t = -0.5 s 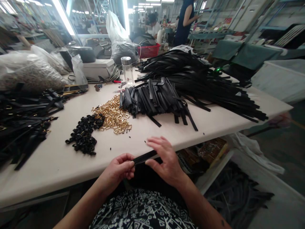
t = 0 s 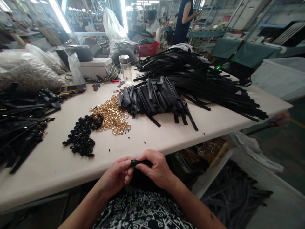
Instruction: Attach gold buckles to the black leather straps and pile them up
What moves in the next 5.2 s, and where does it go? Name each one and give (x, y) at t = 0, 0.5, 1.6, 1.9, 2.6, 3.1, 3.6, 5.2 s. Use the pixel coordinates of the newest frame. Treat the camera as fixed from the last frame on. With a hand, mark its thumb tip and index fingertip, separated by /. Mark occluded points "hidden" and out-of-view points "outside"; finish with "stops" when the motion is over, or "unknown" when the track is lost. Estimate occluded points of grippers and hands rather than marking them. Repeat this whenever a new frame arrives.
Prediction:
black leather strap: (141, 163) (140, 158) (135, 157) (145, 149) (133, 153) (129, 152) (131, 151) hidden
small black leather loop: hidden hidden hidden hidden (97, 153) (122, 149) (124, 149) hidden
left hand: (132, 161)/(132, 166) (132, 167)/(135, 168) (130, 157)/(131, 163) (100, 153)/(100, 156) (100, 156)/(97, 155) (121, 151)/(120, 155) (122, 151)/(120, 152) (124, 162)/(125, 158)
right hand: (136, 164)/(137, 165) (140, 158)/(141, 160) (134, 156)/(131, 158) (142, 148)/(140, 150) (128, 152)/(128, 155) stops

